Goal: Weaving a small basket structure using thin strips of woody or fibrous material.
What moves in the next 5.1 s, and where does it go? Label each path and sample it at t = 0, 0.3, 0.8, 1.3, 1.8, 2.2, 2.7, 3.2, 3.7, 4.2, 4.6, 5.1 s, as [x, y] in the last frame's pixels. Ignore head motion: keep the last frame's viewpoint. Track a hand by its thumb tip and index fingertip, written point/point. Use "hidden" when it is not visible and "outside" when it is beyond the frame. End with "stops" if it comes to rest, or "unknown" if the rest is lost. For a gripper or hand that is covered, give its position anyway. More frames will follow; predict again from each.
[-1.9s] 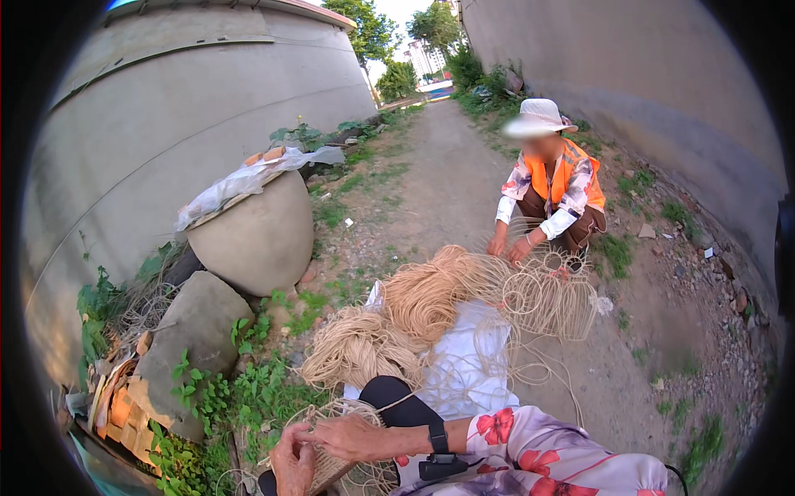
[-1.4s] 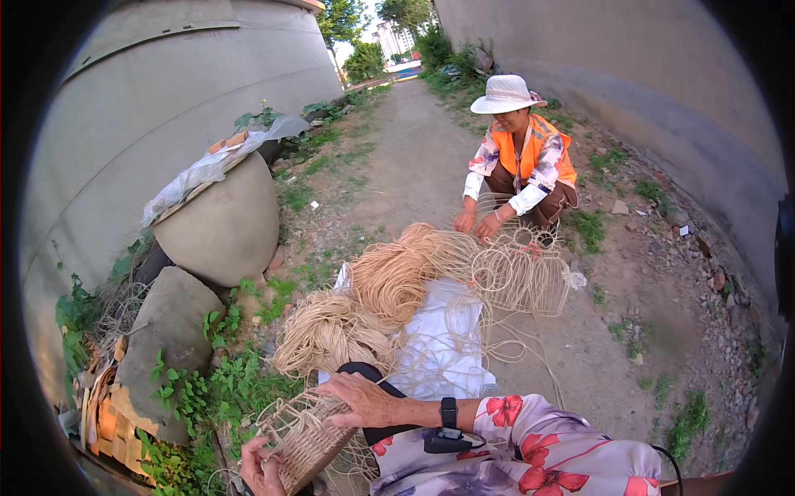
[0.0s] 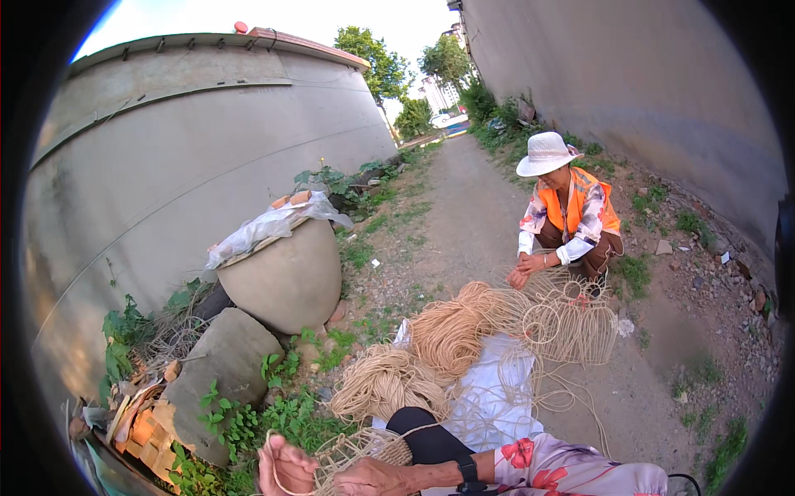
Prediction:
small partly woven basket: [360, 456] [320, 477] [348, 470] [352, 461] [352, 468] [350, 466] [346, 465] [348, 467] [334, 456] [335, 477] [338, 484] [352, 469]
tan weaving cord: [273, 461] [313, 418] outside [300, 476] [305, 472] outside [297, 478] [299, 488] outside outside outside outside
left hand: [274, 451]/[288, 440] [349, 468]/[354, 458] outside [343, 488]/[333, 482] [305, 490]/[301, 489] outside [326, 486]/[321, 487] outside outside/[305, 494] [323, 476]/[322, 466] [332, 476]/[329, 459] [331, 478]/[329, 462]
right hand: [341, 492]/[347, 488] [348, 450]/[349, 466] [404, 451]/[397, 435] [412, 434]/[410, 433] [406, 443]/[403, 439] [402, 436]/[398, 432] [390, 436]/[379, 435] [397, 439]/[386, 434] outside/[293, 477] [347, 463]/[340, 460] [349, 466]/[344, 463] [342, 476]/[333, 469]

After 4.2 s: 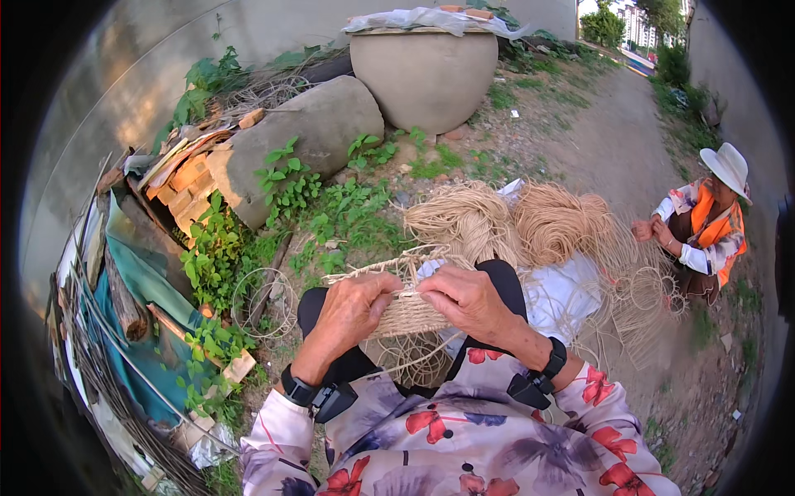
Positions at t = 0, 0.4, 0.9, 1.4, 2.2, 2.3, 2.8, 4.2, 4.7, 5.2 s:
small partly woven basket: [406, 306] [398, 315] [422, 303] [419, 303] [421, 316] [421, 320] [414, 309] [433, 295] [401, 307] [401, 302]
tan weaving cord: [404, 362] [406, 363] [386, 376] [384, 290] [401, 384] [402, 383] [421, 297] [399, 309] [436, 361] [438, 357]
left hand: [387, 295]/[393, 283] [393, 299]/[404, 278] [388, 300]/[396, 280] [381, 301]/[397, 278] [416, 292]/[437, 273] [416, 292]/[438, 274] [411, 306]/[422, 282] [389, 298]/[390, 289] [388, 306]/[388, 299] [386, 310]/[400, 294]
right hand: [430, 296]/[425, 288] [424, 299]/[422, 293] [402, 304]/[399, 291] [400, 297]/[401, 286] [422, 314]/[424, 311] [420, 316]/[422, 312] [433, 301]/[438, 294] [412, 314]/[413, 302] [441, 284]/[438, 282] [444, 274]/[439, 273]

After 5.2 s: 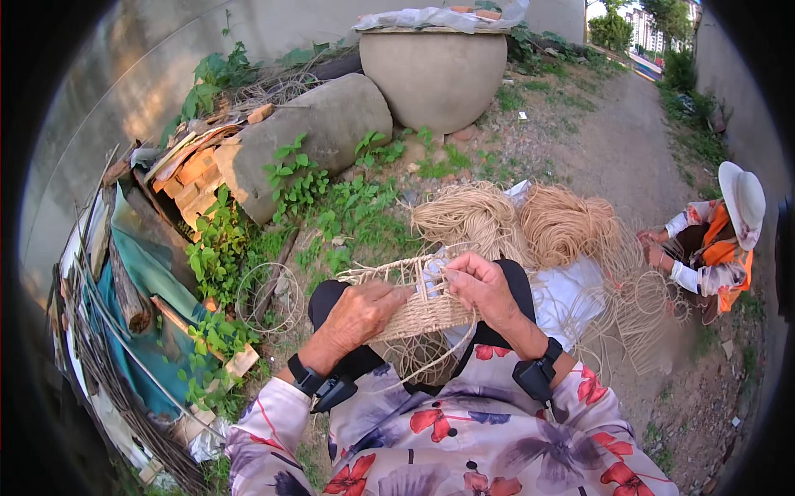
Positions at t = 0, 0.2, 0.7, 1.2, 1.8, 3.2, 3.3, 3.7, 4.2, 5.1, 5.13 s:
small partly woven basket: [410, 301] [413, 300] [406, 313] [411, 312] [410, 308] [445, 304] [434, 306] [439, 295] [441, 295] [438, 297] [435, 298]
tan weaving cord: [445, 356] [445, 353] [436, 362] [436, 363] [434, 365] [402, 302] [414, 294] [455, 321] [457, 314] [453, 319] [450, 321]
left hand: [395, 309]/[409, 293] [395, 302]/[406, 286] [403, 297]/[412, 287] [409, 283]/[419, 275] [402, 291]/[421, 275] [385, 311]/[391, 294] [384, 310]/[389, 293] [394, 293]/[403, 288] [394, 298]/[402, 290] [395, 296]/[395, 294] [393, 296]/[393, 294]
right hand: [452, 275]/[448, 274] [450, 275]/[444, 275] [439, 302]/[430, 295] [430, 305]/[428, 301] [423, 304]/[427, 297] [416, 304]/[417, 289] [437, 294]/[440, 280] [476, 286]/[482, 266] [486, 287]/[487, 282] stops

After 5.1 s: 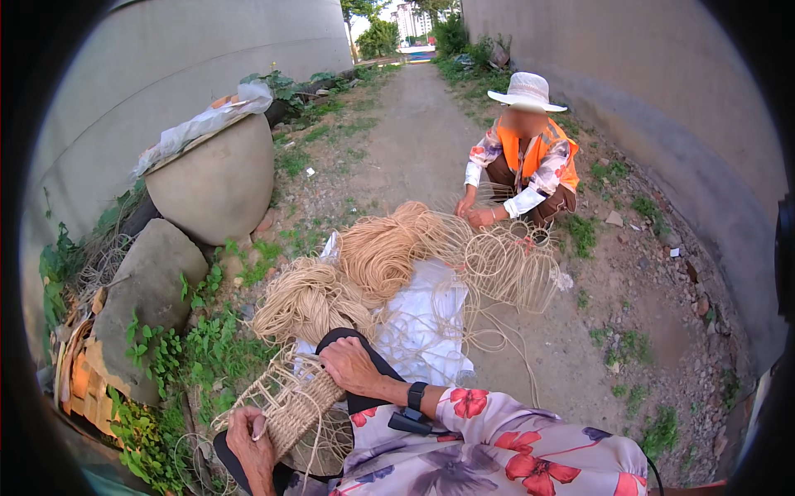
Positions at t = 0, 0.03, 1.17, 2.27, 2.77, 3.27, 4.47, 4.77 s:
tan weaving cord: [313, 409] [311, 413] [326, 426] [320, 423] [315, 413] [317, 416] [268, 448] [257, 446]
left hand: [255, 420]/[255, 418] [254, 422]/[253, 419] [267, 418]/[265, 414] [294, 437]/[272, 408] [270, 428]/[264, 425] [262, 429]/[251, 430] [264, 432]/[254, 437] [267, 431]/[254, 438]
right hand: [326, 365]/[324, 359] [325, 366]/[323, 360] [317, 378]/[299, 376] [347, 401]/[319, 366] [342, 404]/[314, 365] [341, 400]/[316, 363] [349, 394]/[320, 358] [340, 399]/[313, 364]

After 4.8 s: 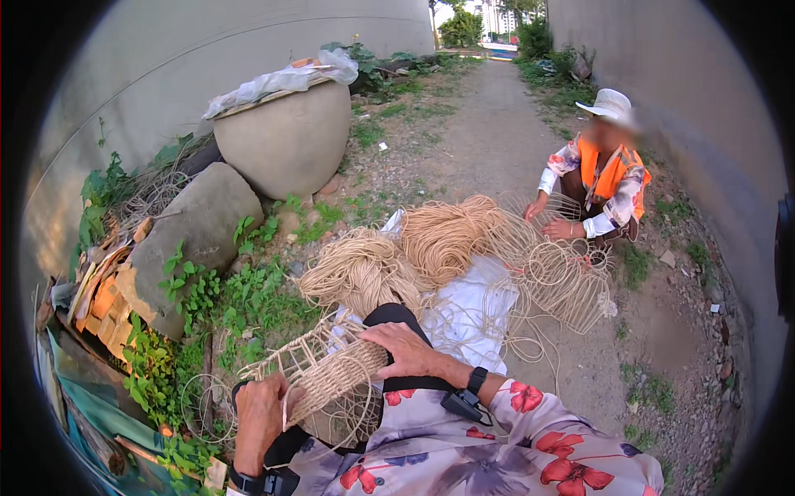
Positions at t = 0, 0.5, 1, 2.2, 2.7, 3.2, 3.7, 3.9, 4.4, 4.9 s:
small partly woven basket: [323, 367] [317, 364] [327, 364] [321, 366] [323, 369] [322, 367] [316, 371] [309, 372] [306, 377] [298, 378]
tan weaving cord: [286, 403] [263, 422] [286, 412] [304, 418] [224, 421] [300, 411] [190, 421] [258, 416] [240, 408] [344, 422]
left hand: [301, 390]/[285, 394] [249, 420]/[241, 418] [301, 396]/[290, 396] [290, 391]/[288, 386] [191, 439]/[187, 435] [289, 392]/[288, 388] [177, 457]/[179, 460] [245, 424]/[248, 428] [236, 416]/[234, 415] [341, 450]/[340, 445]
right hand: [381, 374]/[364, 334] [379, 373]/[362, 331] [386, 373]/[366, 333] [386, 373]/[371, 328] [389, 373]/[374, 329] [387, 372]/[369, 330] [392, 353]/[378, 322] [363, 361]/[348, 353] [342, 374]/[331, 368] [334, 348]/[316, 344]

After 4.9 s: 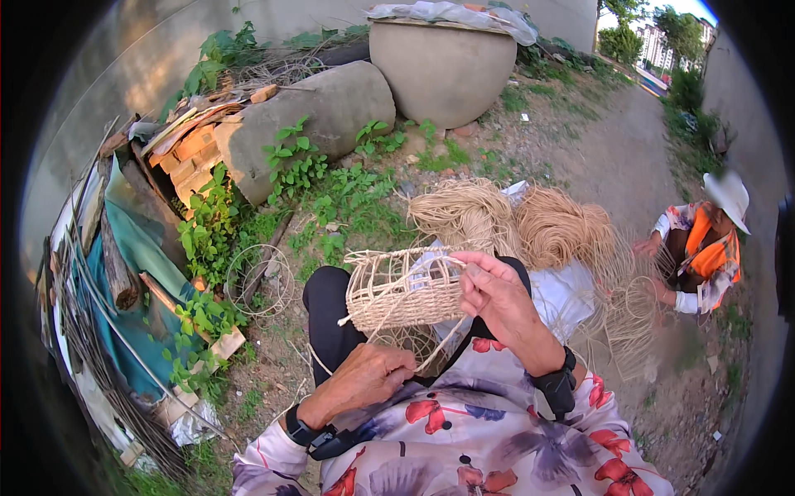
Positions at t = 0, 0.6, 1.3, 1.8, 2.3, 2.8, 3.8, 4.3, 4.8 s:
small partly woven basket: [404, 288] [422, 291] [420, 295] [420, 291] [421, 303] [415, 302] [423, 304] [433, 289] [429, 288]
tan weaving cord: [435, 350] [481, 338] [457, 332] [477, 329] [438, 274] [497, 299] [497, 313] [406, 325] [402, 306]
left hand: [408, 376]/[409, 371] [379, 292]/[381, 281] [401, 295]/[398, 290] [420, 289]/[417, 284] [411, 276]/[430, 262] [417, 288]/[435, 271] [412, 281]/[428, 273] [404, 294]/[401, 294] [390, 299]/[387, 297]
right hand: [471, 272]/[449, 261] [503, 281]/[483, 279] [462, 297]/[457, 299] [473, 288]/[465, 286] [460, 290]/[458, 287] [444, 295]/[445, 293] [425, 302]/[430, 298] [419, 302]/[422, 299] [411, 310]/[417, 306]

